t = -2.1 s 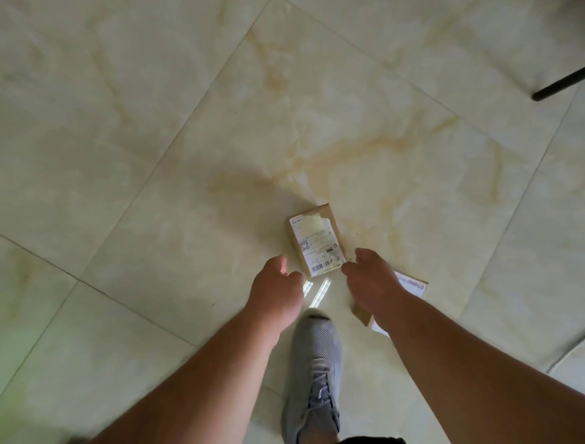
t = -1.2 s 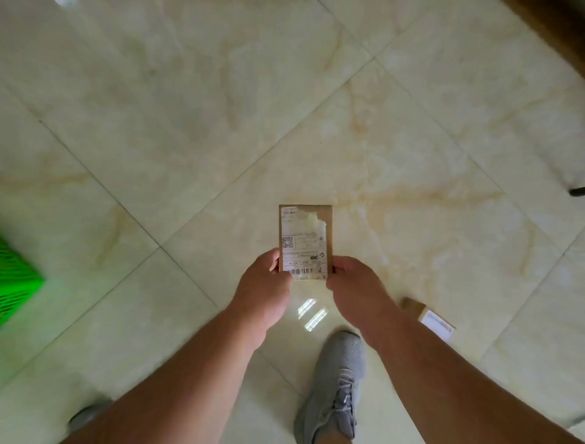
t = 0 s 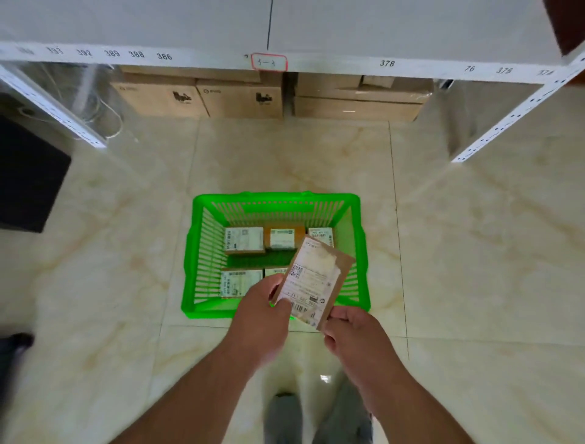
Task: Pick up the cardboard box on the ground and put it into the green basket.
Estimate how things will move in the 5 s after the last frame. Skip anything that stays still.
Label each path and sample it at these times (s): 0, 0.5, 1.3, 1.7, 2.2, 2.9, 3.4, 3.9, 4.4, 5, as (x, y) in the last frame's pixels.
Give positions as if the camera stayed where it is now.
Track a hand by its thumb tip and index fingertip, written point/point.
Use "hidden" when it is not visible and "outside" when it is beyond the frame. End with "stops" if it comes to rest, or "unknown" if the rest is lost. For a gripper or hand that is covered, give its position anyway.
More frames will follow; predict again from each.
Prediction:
cardboard box with torn yellowish label: (314, 282) (258, 267) (223, 274) (224, 279) stops
left hand: (287, 298)/(297, 274) (234, 283)/(247, 271) (223, 285)/(227, 277) (321, 288)/(320, 278) outside outside outside outside outside outside
right hand: (316, 319)/(306, 307) (269, 288)/(266, 297) (252, 288)/(257, 278) (343, 312)/(350, 300) outside outside outside outside outside outside

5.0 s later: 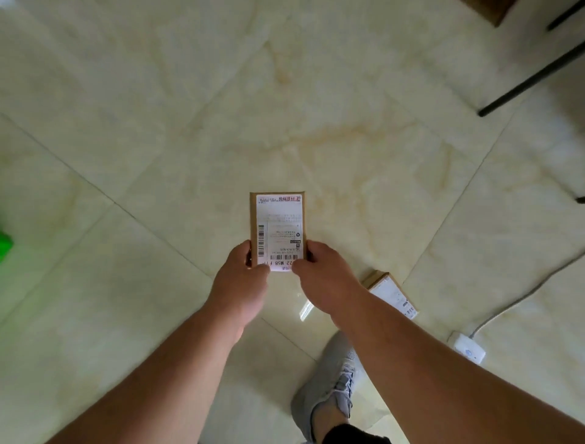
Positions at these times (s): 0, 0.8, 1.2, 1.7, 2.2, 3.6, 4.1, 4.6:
cardboard box with red-lettered white label: (278, 232) outside outside outside outside outside stops
left hand: (262, 265)/(275, 240) outside outside outside outside outside/(15, 258) (248, 353)/(244, 311) (345, 308)/(341, 272)
right hand: (298, 264)/(286, 246) outside outside outside outside (51, 312)/(95, 313) (324, 374)/(335, 357) (379, 351)/(377, 353)

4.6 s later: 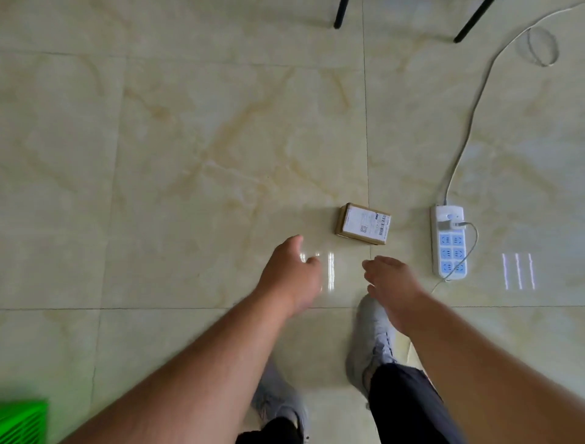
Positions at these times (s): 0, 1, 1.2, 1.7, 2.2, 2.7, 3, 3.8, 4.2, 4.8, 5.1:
cardboard box with barcode and QR label: (364, 224) (368, 228) (355, 219) (266, 234) (61, 421) outside outside outside stops
left hand: (313, 253)/(298, 230) (359, 224)/(355, 218) (346, 221)/(346, 216) (257, 261)/(258, 236) outside outside outside outside outside outside outside
right hand: (362, 265)/(363, 267) (365, 241)/(359, 235) (366, 232)/(357, 230) (286, 241)/(261, 234) outside outside outside outside outside outside outside

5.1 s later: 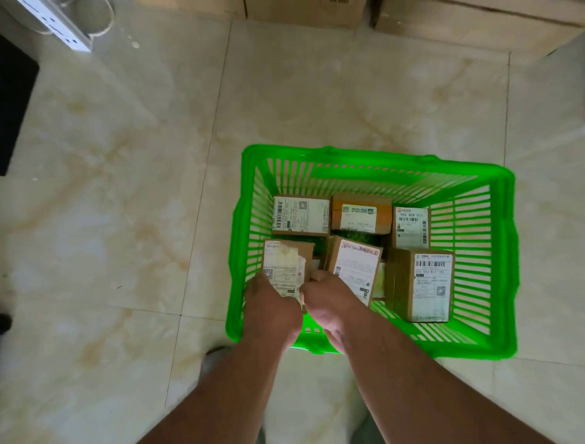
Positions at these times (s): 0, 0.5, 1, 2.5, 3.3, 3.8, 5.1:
cardboard box with torn yellowish label: (287, 271) (314, 235) (313, 210) (305, 200) stops
cardboard box with red-lettered white label: (355, 270) (355, 270) (355, 270) (351, 276) (407, 239) (419, 222) (383, 210)
cardboard box with barcode and QR label: (426, 286) (426, 286) (426, 286) (426, 286) (426, 286) (426, 286) (440, 273)
left hand: (289, 294)/(287, 281) (302, 266)/(315, 238) (302, 205)/(308, 186) (333, 283)/(347, 271) (375, 249)/(392, 220) (408, 206)/(417, 196) (434, 303)/(449, 274)
right hand: (305, 297)/(290, 284) (319, 276)/(303, 254) (293, 235)/(294, 233) (367, 289)/(354, 285) (421, 266)/(410, 246) (393, 230)/(395, 222) (451, 295)/(442, 279)

